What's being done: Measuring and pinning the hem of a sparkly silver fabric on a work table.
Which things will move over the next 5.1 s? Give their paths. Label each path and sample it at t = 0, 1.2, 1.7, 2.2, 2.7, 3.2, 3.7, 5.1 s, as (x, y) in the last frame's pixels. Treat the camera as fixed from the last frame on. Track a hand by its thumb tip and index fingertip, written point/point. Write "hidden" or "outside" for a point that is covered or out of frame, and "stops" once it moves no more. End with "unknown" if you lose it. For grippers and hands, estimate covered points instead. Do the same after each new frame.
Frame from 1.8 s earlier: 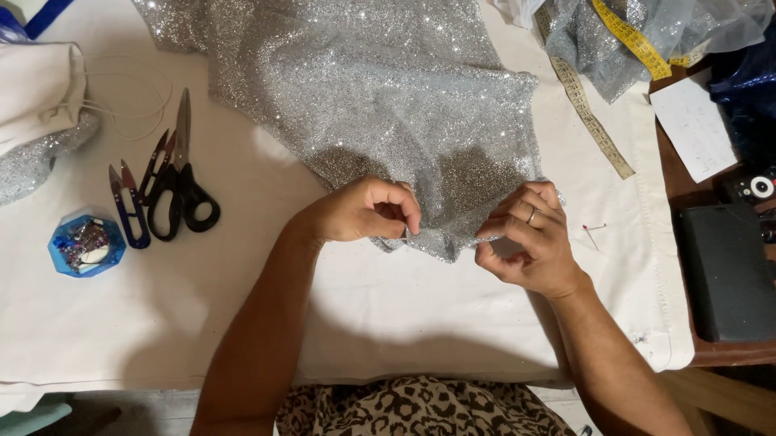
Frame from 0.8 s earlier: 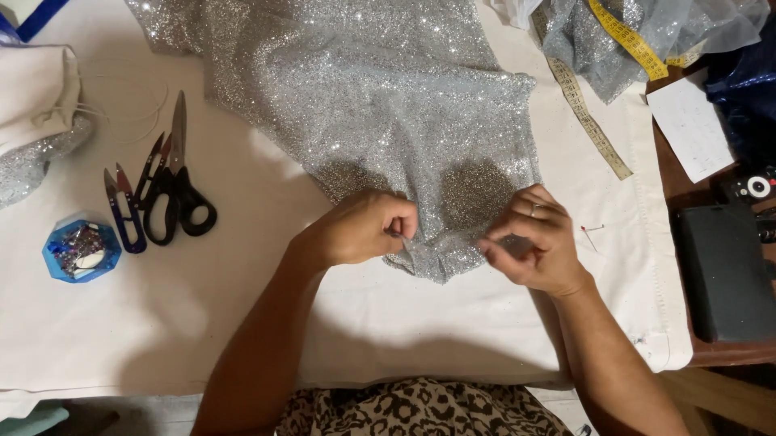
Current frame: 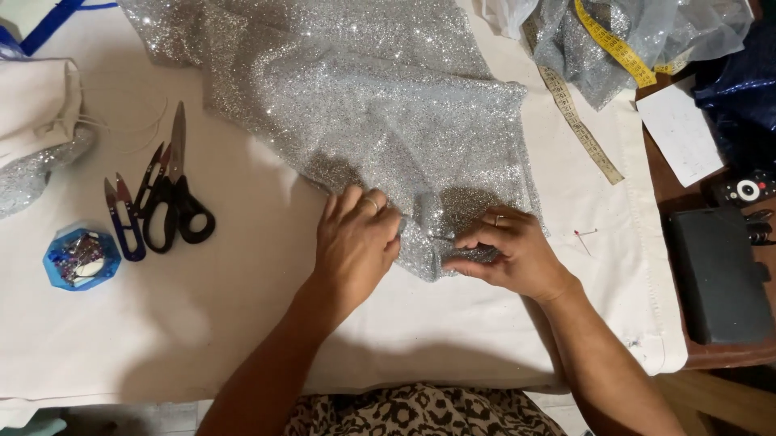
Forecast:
large sparkly silver fabric: (367, 119) (368, 132) (367, 132) (366, 130) (366, 119) (353, 84) (342, 87) (348, 95)
left hand: (391, 238)/(387, 235) (395, 281)/(375, 249) (398, 290)/(348, 224) (412, 282)/(395, 268) (453, 306)/(405, 278) (434, 207)/(418, 189) (391, 203)/(372, 190) (391, 175)/(392, 176)
right hand: (444, 266)/(455, 248) (447, 277)/(457, 260) (447, 276)/(459, 259) (459, 247)/(471, 241) (556, 183)/(547, 169) (530, 178)/(538, 169) (525, 196)/(530, 189) (511, 211)/(519, 166)

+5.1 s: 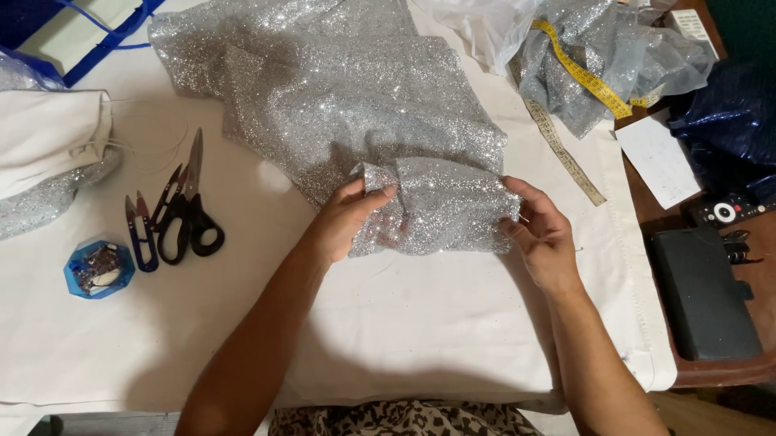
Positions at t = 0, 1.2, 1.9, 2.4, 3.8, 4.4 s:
large sparkly silver fabric: (352, 121) (347, 117) (336, 93) (365, 91) (345, 89) (331, 112)
left hand: (389, 192)/(391, 194) (396, 227)/(415, 196) (456, 180)/(453, 186) outside (379, 102)/(389, 89) (347, 181)/(355, 172)
right hand: (501, 227)/(507, 185) (493, 224)/(508, 192) (443, 197)/(441, 177) (522, 145)/(471, 117) (525, 242)/(515, 239) (491, 227)/(497, 207)

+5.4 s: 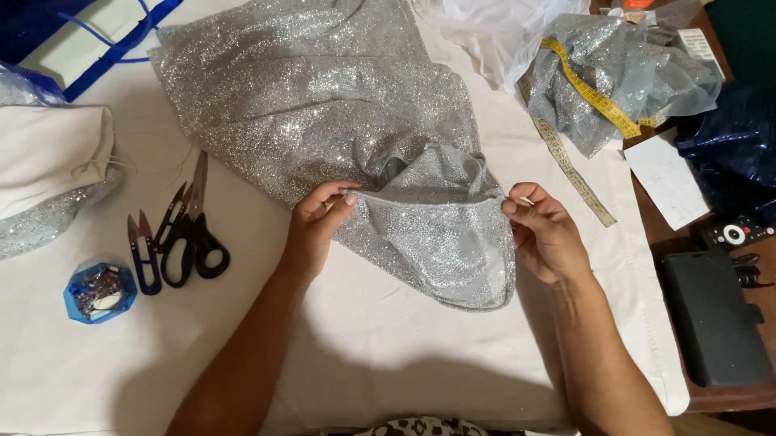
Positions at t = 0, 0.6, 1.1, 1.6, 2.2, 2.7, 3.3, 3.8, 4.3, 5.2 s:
left hand: (353, 201)/(358, 194) (349, 195)/(360, 190) (343, 195)/(355, 187) (339, 194)/(343, 180) (336, 193)/(338, 179) (335, 191)/(337, 181) (338, 196)/(338, 182) stops
right hand: (508, 206)/(514, 193) (508, 207)/(513, 189) (474, 237)/(474, 201) (493, 220)/(503, 177) (495, 216)/(511, 173) (502, 211)/(513, 173) stops

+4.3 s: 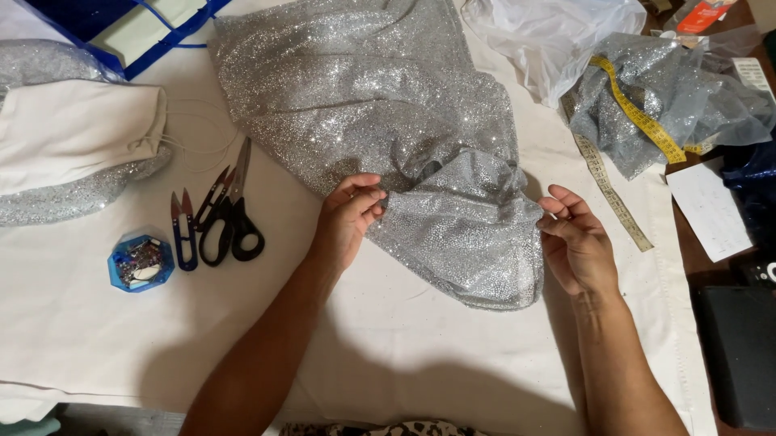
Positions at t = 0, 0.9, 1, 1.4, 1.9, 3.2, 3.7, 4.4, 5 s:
left hand: (377, 195)/(377, 180) (377, 195)/(378, 180) (378, 195)/(377, 181) (378, 195)/(378, 180) (378, 196)/(378, 180) (396, 225)/(407, 192) (382, 206)/(393, 204) (394, 214)/(399, 209) (366, 190)/(366, 186)
right hand: (539, 225)/(553, 188) (539, 225)/(553, 188) (539, 226)/(553, 187) (539, 226)/(553, 188) (537, 227)/(551, 188) (527, 270)/(535, 191) (504, 284)/(494, 225) (542, 233)/(547, 222) (508, 267)/(501, 263)

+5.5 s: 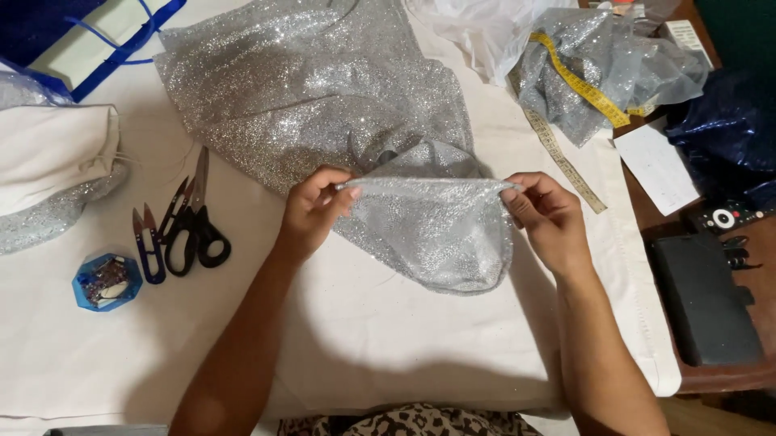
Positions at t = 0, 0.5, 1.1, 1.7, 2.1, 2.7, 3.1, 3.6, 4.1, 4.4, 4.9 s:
large sparkly silver fabric: (346, 133) (353, 127) (337, 124) (336, 130) (335, 128) (336, 130) (335, 128) (340, 139) (335, 132) (339, 131) (381, 132)
left hand: (352, 194)/(357, 190) (372, 153)/(382, 147) (417, 210)/(439, 178) (457, 238)/(451, 236) (432, 246)/(438, 233) (449, 220)/(431, 227) (416, 223)/(431, 207) (387, 261)/(383, 266) (417, 270)/(419, 272) (468, 266)/(471, 267) (484, 247)/(481, 240)
right hand: (506, 193)/(506, 188) (572, 211)/(567, 204) (482, 233)/(489, 223) (473, 244)/(476, 213) (487, 240)/(488, 215) (483, 236)/(488, 234) (505, 226)/(498, 219) (500, 302)/(493, 300) (506, 292)/(502, 277) (516, 296)/(505, 271) (542, 301)/(514, 289)

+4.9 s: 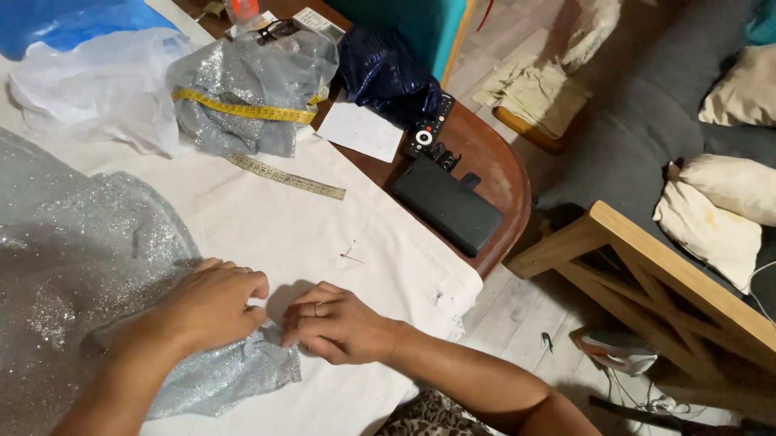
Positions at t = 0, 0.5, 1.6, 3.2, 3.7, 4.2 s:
large sparkly silver fabric: (103, 272) (83, 268) outside (46, 316) stops
left hand: (260, 312)/(260, 304) (234, 350)/(211, 338) (210, 362)/(221, 329) unknown
right hand: (303, 341)/(284, 344) (298, 334)/(286, 329) (292, 331)/(284, 318) unknown

